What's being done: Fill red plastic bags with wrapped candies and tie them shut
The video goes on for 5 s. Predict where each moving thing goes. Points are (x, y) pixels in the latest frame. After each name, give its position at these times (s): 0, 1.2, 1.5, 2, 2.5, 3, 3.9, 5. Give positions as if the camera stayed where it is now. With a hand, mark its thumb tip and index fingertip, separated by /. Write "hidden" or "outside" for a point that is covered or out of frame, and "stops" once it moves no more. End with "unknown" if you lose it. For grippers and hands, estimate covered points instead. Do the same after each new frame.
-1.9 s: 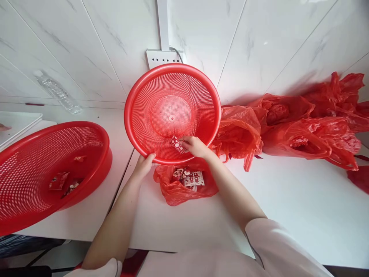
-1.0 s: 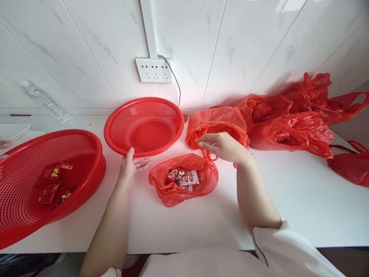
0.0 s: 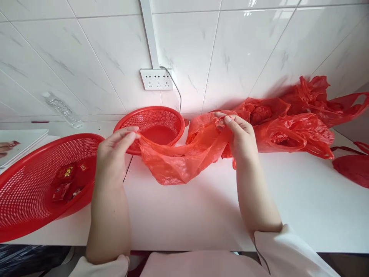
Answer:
red plastic bag: (179, 160) (168, 158) (169, 153) (177, 163) (181, 165) (183, 166) (181, 160) (189, 173)
left hand: (135, 137)/(139, 136) (164, 137)/(157, 118) (151, 128)/(140, 108) (187, 164)/(188, 145) (197, 187)/(194, 147) (186, 147)/(186, 158) (169, 147)/(183, 146) (144, 172)/(136, 175)
right hand: (226, 118)/(220, 126) (189, 140)/(190, 138) (207, 125)/(209, 119) (192, 149)/(194, 152) (181, 168)/(182, 167) (192, 149)/(183, 144) (187, 140)/(178, 131) (222, 156)/(220, 158)

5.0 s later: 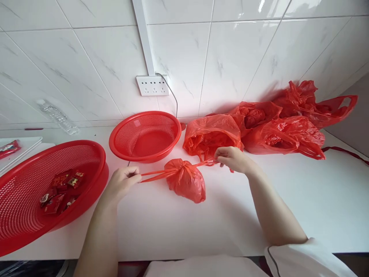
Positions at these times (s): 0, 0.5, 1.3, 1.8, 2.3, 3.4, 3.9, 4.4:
red plastic bag: (186, 180) (190, 184) (184, 184) (278, 181) (338, 179) (366, 197) (366, 197) hidden
red plastic bag: hidden hidden hidden hidden hidden (217, 148) (252, 143) (216, 192)
left hand: (141, 179)/(133, 183) (172, 196)/(170, 172) (180, 187)/(176, 182) (172, 184)/(173, 187) (170, 184)/(172, 187) (204, 162)/(201, 147) unknown
right hand: (218, 160)/(217, 163) (199, 183)/(193, 165) (196, 178)/(191, 178) unknown

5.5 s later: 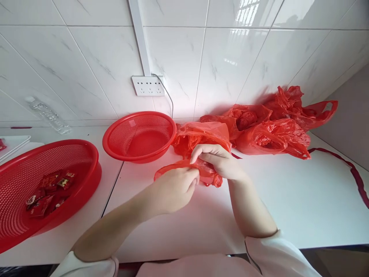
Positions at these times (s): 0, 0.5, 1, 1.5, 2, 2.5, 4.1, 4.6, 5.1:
large red plastic colander: (38, 194) (38, 194) (38, 194) (38, 194) (38, 194) (38, 194) outside (18, 204) (19, 202)
red plastic bag: (190, 172) (189, 170) (181, 177) (174, 184) (174, 184) (170, 184) (159, 182) stops
left hand: (193, 178)/(193, 189) (179, 188)/(176, 188) (168, 182)/(173, 182) (160, 192)/(164, 186) (159, 193)/(171, 174) (144, 177)/(147, 169) unknown
right hand: (199, 153)/(193, 163) (211, 145)/(204, 150) (181, 179)/(178, 181) (193, 186)/(187, 181) (191, 197)/(175, 172) (183, 178)/(176, 167) (80, 224)/(85, 202) (68, 216)/(78, 179) (123, 207)/(114, 207)

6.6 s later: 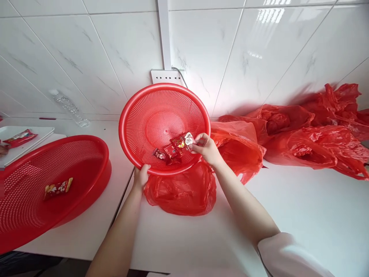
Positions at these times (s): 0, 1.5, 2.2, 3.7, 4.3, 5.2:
small red plastic colander: (165, 129) (165, 128) (167, 128) (172, 128) stops
dark red candy packet: (188, 141) (201, 205) stops
red candy packet with yellow picture: hidden (179, 158) (180, 198) stops
small red wrapped candy: hidden hidden (185, 152) (182, 184) (182, 184) hidden
large red packet with gold lettering: (179, 143) (179, 143) (179, 143) (180, 149) (186, 148) (189, 177)
left hand: (150, 165)/(150, 160) (150, 165)/(151, 161) (152, 166)/(152, 165) (152, 167)/(152, 167) (152, 166)/(153, 163) (152, 166)/(153, 160)
right hand: (189, 145)/(194, 141) (184, 154)/(180, 153) (185, 157)/(181, 156) (180, 160)/(182, 142) (190, 148)/(188, 145) (190, 172)/(186, 169)

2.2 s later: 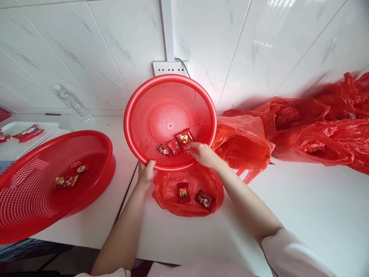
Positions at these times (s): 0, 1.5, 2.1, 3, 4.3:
small red plastic colander: (170, 122) (175, 123) (174, 122) (175, 122) (178, 123)
small red wrapped candy: (188, 147) (185, 179) (185, 179) hidden hidden
large red packet with gold lettering: (184, 138) (183, 144) (189, 143) (192, 172) (193, 190)
red and white packet with black character: (174, 147) (174, 147) (174, 147) (174, 147) (192, 155)
right hand: (188, 152)/(184, 151) (183, 155)/(185, 136) (194, 143)/(192, 140) (194, 167)/(190, 164) (194, 147)/(192, 153)

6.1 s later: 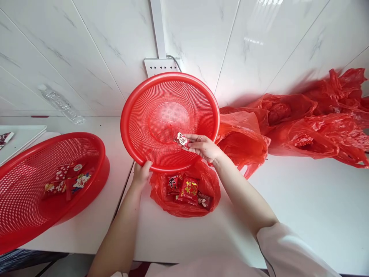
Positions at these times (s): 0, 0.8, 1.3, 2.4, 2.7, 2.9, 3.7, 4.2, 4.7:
small red plastic colander: (170, 122) (151, 127) (146, 129) stops
red plastic bag: (185, 191) (185, 191) (186, 190) (197, 167) (195, 170) (192, 185) (184, 173) (189, 172) (195, 172)
small red and white wrapped candy: (182, 139) (197, 191) (197, 191) hidden hidden hidden hidden hidden hidden
left hand: (151, 162)/(151, 163) (142, 155)/(146, 154) unknown
right hand: (188, 147)/(182, 136) (187, 177)/(181, 176) (203, 171)/(203, 164) (255, 132)/(261, 101) (225, 142)/(214, 143) (202, 158)/(182, 160) (211, 158)/(209, 161) (200, 152)/(196, 149) (205, 142)/(194, 141)

